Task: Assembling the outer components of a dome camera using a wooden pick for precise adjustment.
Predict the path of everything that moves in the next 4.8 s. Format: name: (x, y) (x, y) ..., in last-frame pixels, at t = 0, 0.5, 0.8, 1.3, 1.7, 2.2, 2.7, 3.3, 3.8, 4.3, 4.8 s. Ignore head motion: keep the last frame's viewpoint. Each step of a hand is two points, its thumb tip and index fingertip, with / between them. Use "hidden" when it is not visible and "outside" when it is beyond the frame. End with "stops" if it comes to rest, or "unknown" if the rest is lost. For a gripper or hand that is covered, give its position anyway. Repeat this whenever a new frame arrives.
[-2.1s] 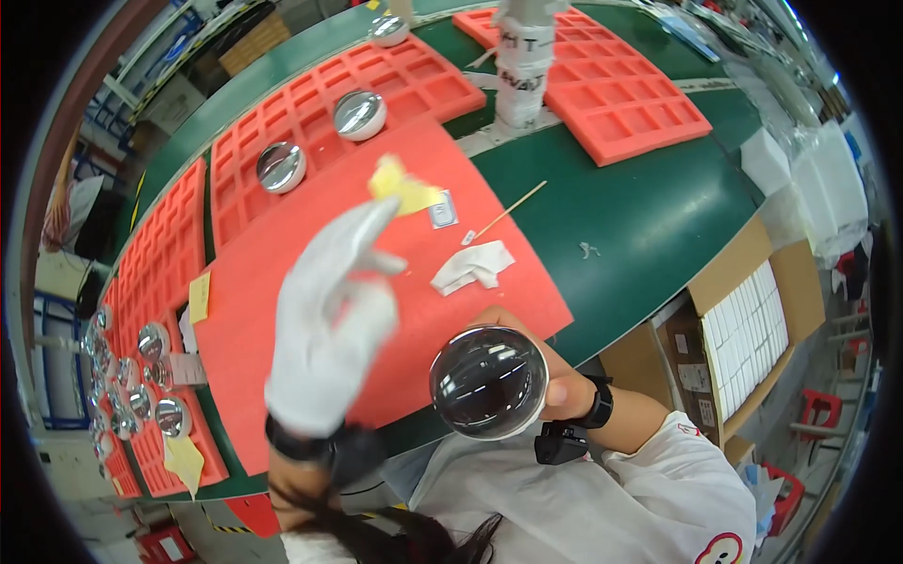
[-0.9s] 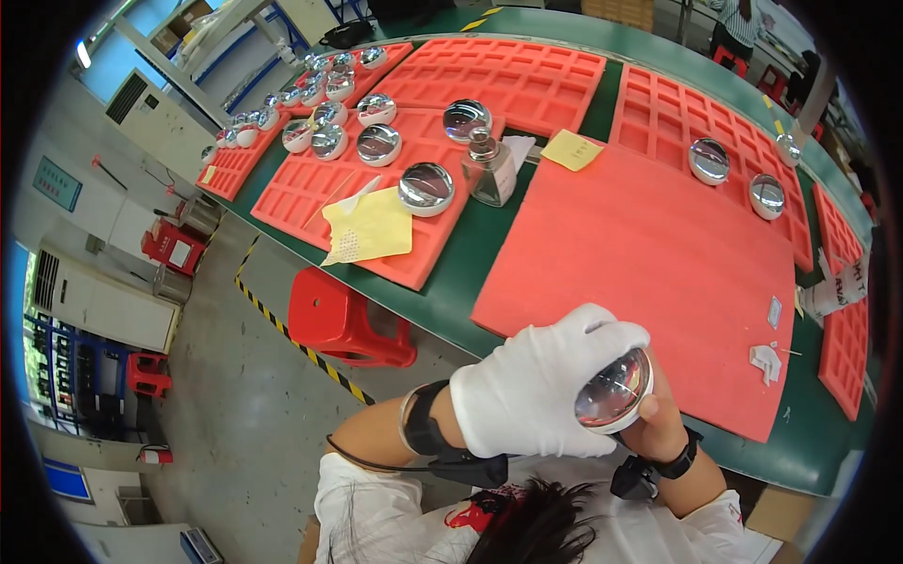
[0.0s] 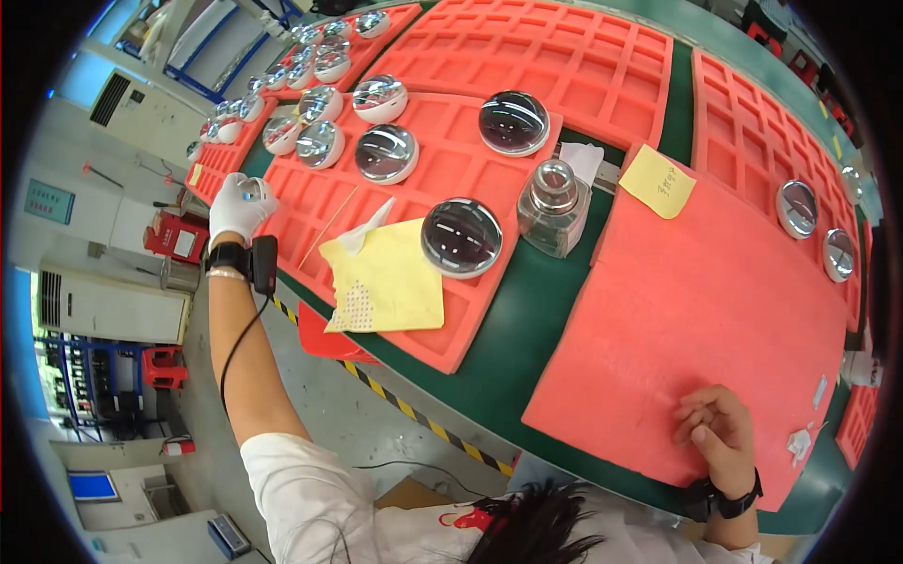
dome camera with clear cover and white base: (251, 195) (281, 172) stops
dome camera with clear cover and white base: (851, 183) (851, 183) (851, 183) (851, 183) (851, 183) (848, 180) (855, 243) (837, 378) (718, 455) stops
thin wooden pick: (818, 429) (818, 429) (818, 429) (818, 429) (818, 429) (818, 429) (799, 423) (839, 456) (752, 531) (740, 524) (737, 527)
left hand: (259, 189)/(250, 184) (294, 185)/(279, 159) (286, 206)/(258, 163) (290, 212)/(267, 177) (779, 251)/(802, 188) unknown
right hand: (691, 428)/(687, 401) (705, 419)/(699, 398) (692, 430)/(688, 407) (713, 475)/(716, 451) (760, 485)/(769, 463) (814, 436)/(820, 418) (793, 431)/(799, 417) unknown

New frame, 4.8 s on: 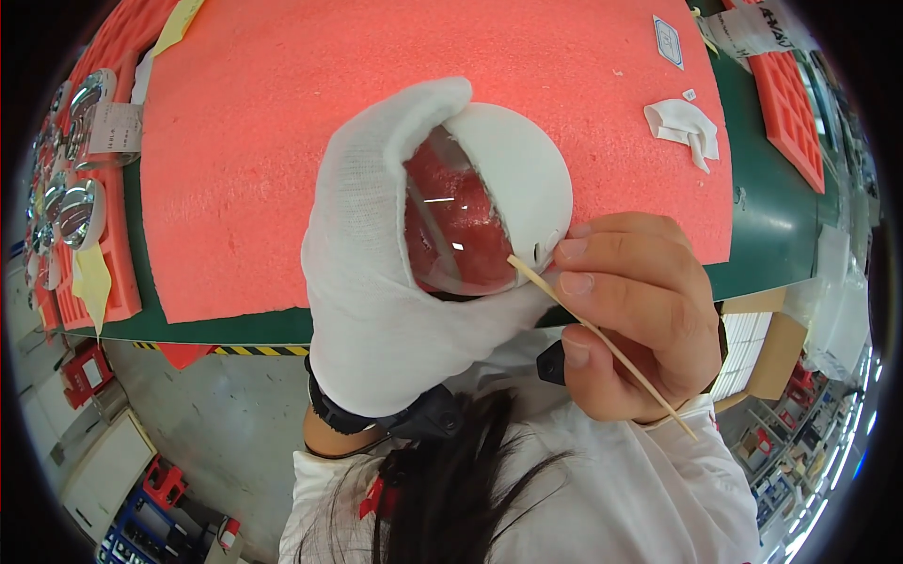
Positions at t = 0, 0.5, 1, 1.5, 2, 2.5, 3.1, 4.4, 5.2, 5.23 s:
dome camera with clear cover and white base: (484, 200) (485, 199) (537, 255) (560, 298) (581, 301) (536, 270) (537, 273) (551, 247) (532, 230) (534, 229)
thin wooden pick: (607, 343) (608, 352) (710, 345) (702, 333) (717, 358) (694, 332) (696, 346) (691, 336) (742, 300) (736, 302)
left hand: (533, 251)/(446, 88) (533, 271)/(443, 95) (536, 305)/(511, 180) (587, 328)/(574, 213) (599, 303)/(606, 245) (583, 336)/(543, 163) (586, 316)/(545, 172) (586, 289)/(554, 154) (588, 288)/(537, 136) (585, 286)/(535, 133)
right hand: (566, 325)/(566, 286) (558, 315)/(556, 280) (627, 333)/(628, 303) (624, 331)/(632, 269) (620, 378)/(646, 308) (581, 349)/(619, 253) (588, 353)/(623, 283) (633, 277)/(656, 267) (695, 235)/(693, 239) (680, 230)/(681, 233)

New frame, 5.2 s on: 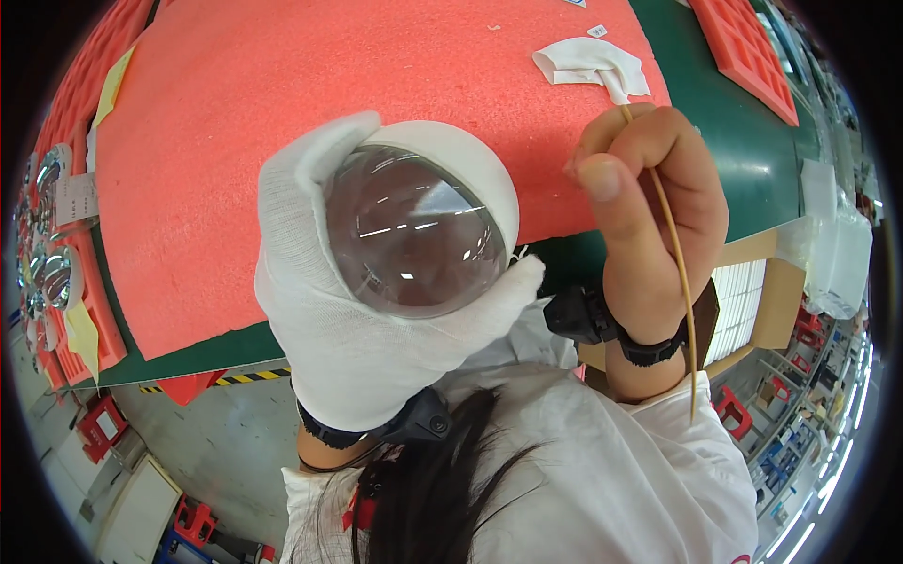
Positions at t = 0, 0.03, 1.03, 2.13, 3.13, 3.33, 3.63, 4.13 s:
dome camera with clear cover and white base: (420, 220) (422, 219) (437, 210) (430, 197) (385, 192) (368, 190) (361, 225) (384, 248)
thin wooden pick: (679, 257) (675, 260) (605, 296) (613, 270) (585, 264) (606, 283) (662, 248) (622, 319)
left hand: (496, 270)/(377, 124) (492, 268)/(373, 122) (475, 236)/(387, 116) (500, 244)/(389, 70) (453, 231)/(344, 88) (446, 236)/(321, 89) (448, 268)/(299, 118) (488, 307)/(319, 158)
right hand: (599, 184)/(605, 190) (586, 182)/(592, 186) (528, 228)/(539, 210) (526, 202)/(515, 178) (491, 210)/(467, 182) (508, 234)/(488, 209) (582, 159)/(566, 124) (493, 300)/(491, 253)

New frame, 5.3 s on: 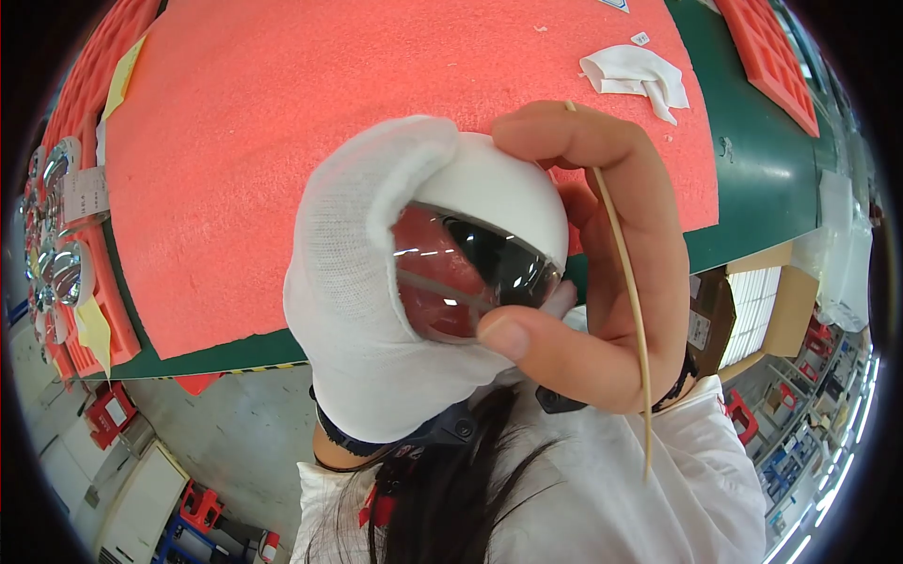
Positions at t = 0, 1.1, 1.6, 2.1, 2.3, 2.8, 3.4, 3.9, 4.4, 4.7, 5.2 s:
dome camera with clear cover and white base: (477, 240) (495, 236) (402, 229) (433, 224) (455, 226) (467, 229) (473, 233) (479, 237) (483, 234) (490, 229) (481, 226)
thin wooden pick: (631, 286) (651, 308) (621, 318) (629, 325) (620, 329) (634, 321) (635, 323) (627, 323) (616, 331) (614, 338) (640, 326)
left hand: (548, 310)/(440, 145) (525, 293)/(458, 142) (369, 260)/(340, 89) (528, 319)/(368, 95) (539, 319)/(395, 98) (548, 318)/(407, 100) (540, 303)/(433, 119) (530, 289)/(449, 102) (527, 273)/(475, 119) (500, 258)/(454, 115) (524, 255)/(455, 110)
right hand: (487, 354)/(509, 129) (533, 337)/(518, 118) (492, 369)/(494, 110) (511, 329)/(510, 111) (518, 322)/(527, 118) (517, 335)/(528, 120) (525, 340)/(516, 127) (529, 334)/(509, 125) (541, 304)/(523, 122) (565, 286)/(527, 127) (575, 275)/(525, 125)

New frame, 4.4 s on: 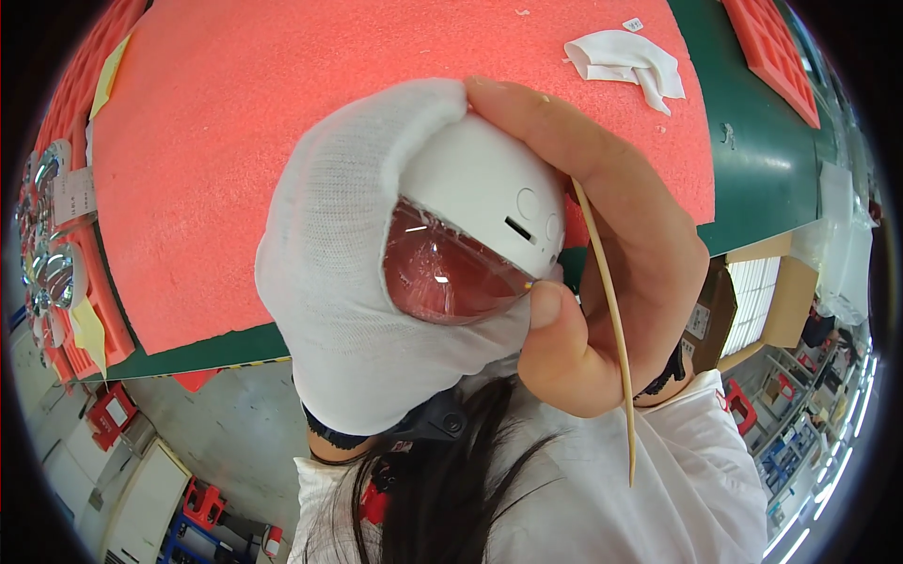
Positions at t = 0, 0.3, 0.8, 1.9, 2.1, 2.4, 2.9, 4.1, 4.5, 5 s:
dome camera with clear cover and white base: (474, 219) (482, 214) (473, 210) (460, 210) (458, 205) (463, 207) (463, 209) (483, 195) (475, 190) (470, 193)
thin wooden pick: (617, 321) (614, 329) (641, 316) (662, 313) (651, 306) (669, 297) (682, 306) (652, 309) (667, 310) (637, 325)
left hand: (523, 260)/(464, 96) (494, 244)/(443, 94) (519, 242)/(444, 89) (517, 248)/(430, 88) (528, 259)/(425, 88) (534, 261)/(427, 90) (529, 249)/(423, 87) (522, 237)/(440, 86) (541, 235)/(441, 77) (513, 223)/(435, 80)
right hand: (537, 293)/(517, 101) (563, 274)/(521, 105) (573, 262)/(519, 105) (563, 253)/(526, 110) (551, 272)/(519, 115) (551, 276)/(519, 109) (578, 254)/(567, 131) (559, 241)/(580, 222) (562, 259)/(588, 223) (565, 227)/(578, 219)

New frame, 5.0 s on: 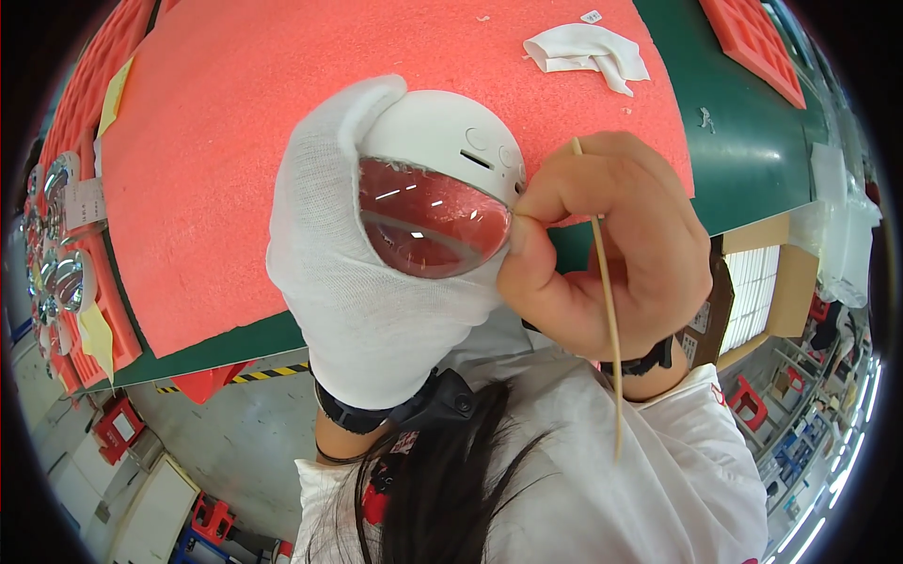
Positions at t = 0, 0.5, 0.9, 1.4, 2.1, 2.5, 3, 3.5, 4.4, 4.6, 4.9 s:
dome camera with clear cover and white base: (440, 185) (436, 182) (434, 180) (425, 179) (438, 185) (410, 220) (401, 220) (422, 206) (363, 149) (357, 160) (401, 188)
thin wooden pick: (608, 296) (631, 258) (638, 251) (657, 272) (592, 264) (691, 276) (635, 266) (639, 251) (733, 71) (725, 128) (638, 234)
left hand: (486, 213)/(398, 86) (491, 217)/(397, 79) (498, 227)/(394, 79) (503, 228)/(391, 78) (484, 230)/(402, 86) (506, 284)/(344, 108) (311, 209)/(351, 109) (508, 278)/(382, 101) (413, 188)/(315, 59) (429, 195)/(308, 60) (464, 221)/(354, 95)
right hand: (531, 210)/(538, 198) (517, 230)/(535, 205) (534, 247)/(546, 216) (542, 218)/(555, 156) (529, 199)/(529, 195) (584, 235)/(610, 227) (514, 248)/(496, 129) (488, 250)/(491, 123) (720, 87)/(643, 92) (701, 111)/(627, 116) (632, 245)/(588, 213)

